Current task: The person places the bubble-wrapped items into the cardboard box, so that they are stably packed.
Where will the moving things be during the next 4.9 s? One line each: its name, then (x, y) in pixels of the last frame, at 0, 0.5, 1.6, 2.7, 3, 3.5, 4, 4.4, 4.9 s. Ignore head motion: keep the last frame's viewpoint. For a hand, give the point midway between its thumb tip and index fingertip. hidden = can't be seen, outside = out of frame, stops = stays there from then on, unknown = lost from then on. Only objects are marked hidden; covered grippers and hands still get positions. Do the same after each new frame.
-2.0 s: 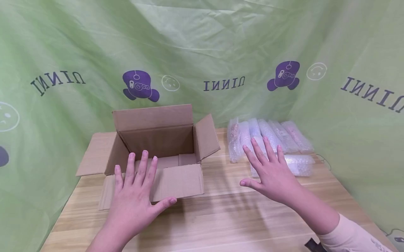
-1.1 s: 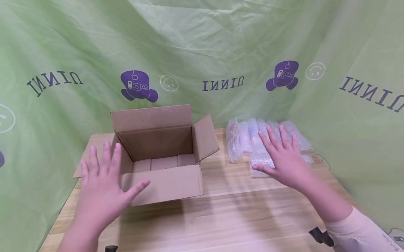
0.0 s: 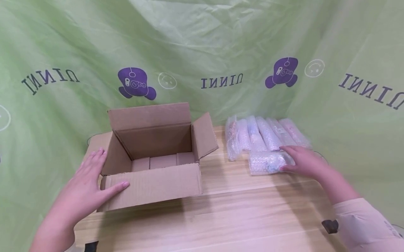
wide bubble-wrapped item with blue and yellow contents: (278, 162) (277, 161) (273, 147) (258, 118) (247, 111) (223, 107) (195, 110) (171, 115) (156, 132)
right hand: (281, 158) (280, 161) (279, 148) (263, 118) (253, 111) (228, 106) (200, 108) (178, 113) (161, 129)

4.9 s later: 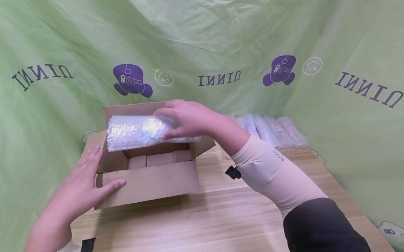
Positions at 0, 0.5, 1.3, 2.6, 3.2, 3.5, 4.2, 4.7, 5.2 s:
wide bubble-wrapped item with blue and yellow contents: (152, 130) (150, 141) (151, 151) (158, 160) stops
bubble-wrapped orange-pink item: (229, 119) (229, 119) (229, 119) (229, 119) (229, 119) (229, 119) (229, 119) (229, 133) (228, 134)
right hand: (157, 127) (153, 137) (154, 148) (195, 103) (229, 94) (234, 104) (234, 121) (231, 130) (231, 131)

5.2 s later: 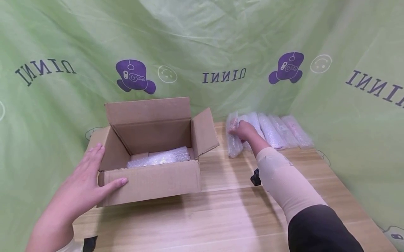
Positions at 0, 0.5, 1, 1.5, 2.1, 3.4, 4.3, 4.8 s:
bubble-wrapped orange-pink item: (233, 135) (233, 133) (235, 128) (233, 119) (226, 101) (166, 93) (146, 119) (146, 132)
right hand: (235, 129) (234, 126) (235, 122) (234, 114) (230, 97) (174, 91) (150, 117) (151, 128)

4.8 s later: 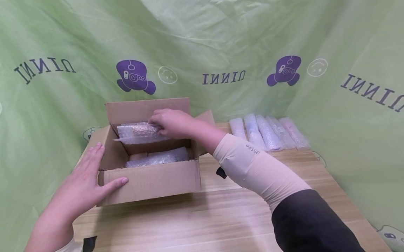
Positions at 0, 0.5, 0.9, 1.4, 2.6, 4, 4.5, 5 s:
bubble-wrapped orange-pink item: (150, 132) (151, 136) (157, 145) stops
bubble-wrapped pale pinkish-white item: (238, 130) (238, 130) (238, 130) (238, 130) (238, 130) (240, 133) (241, 135) (247, 133)
right hand: (153, 128) (154, 135) (157, 128) (188, 101) (237, 111) (239, 134) (241, 132) (245, 127)

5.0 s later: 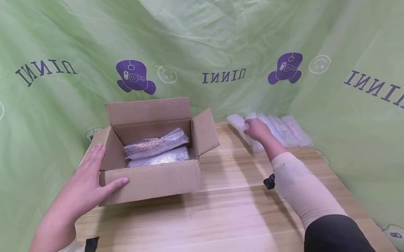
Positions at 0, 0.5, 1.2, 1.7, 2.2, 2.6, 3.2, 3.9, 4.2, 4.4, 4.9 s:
bubble-wrapped pale pinkish-white item: (245, 132) (245, 119) (235, 99) (217, 91) (191, 94) (172, 107) (159, 134) (161, 157) stops
right hand: (246, 126) (246, 112) (238, 96) (220, 88) (198, 94) (178, 106) (166, 132) (167, 148) (173, 137) (180, 126) (202, 102)

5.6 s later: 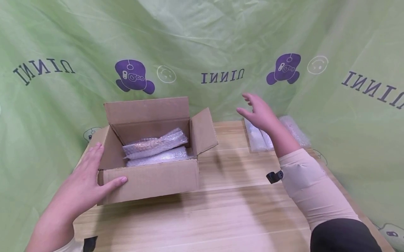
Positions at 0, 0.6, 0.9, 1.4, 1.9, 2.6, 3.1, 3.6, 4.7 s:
slim bubble-wrapped blue item: (254, 135) (254, 135) (254, 135) (255, 133) (254, 133) (253, 133) (253, 131) (248, 121) (218, 96)
right hand: (240, 100) (253, 119) (254, 126) (254, 134) (254, 136) (256, 134) (255, 129) (250, 118) (225, 97)

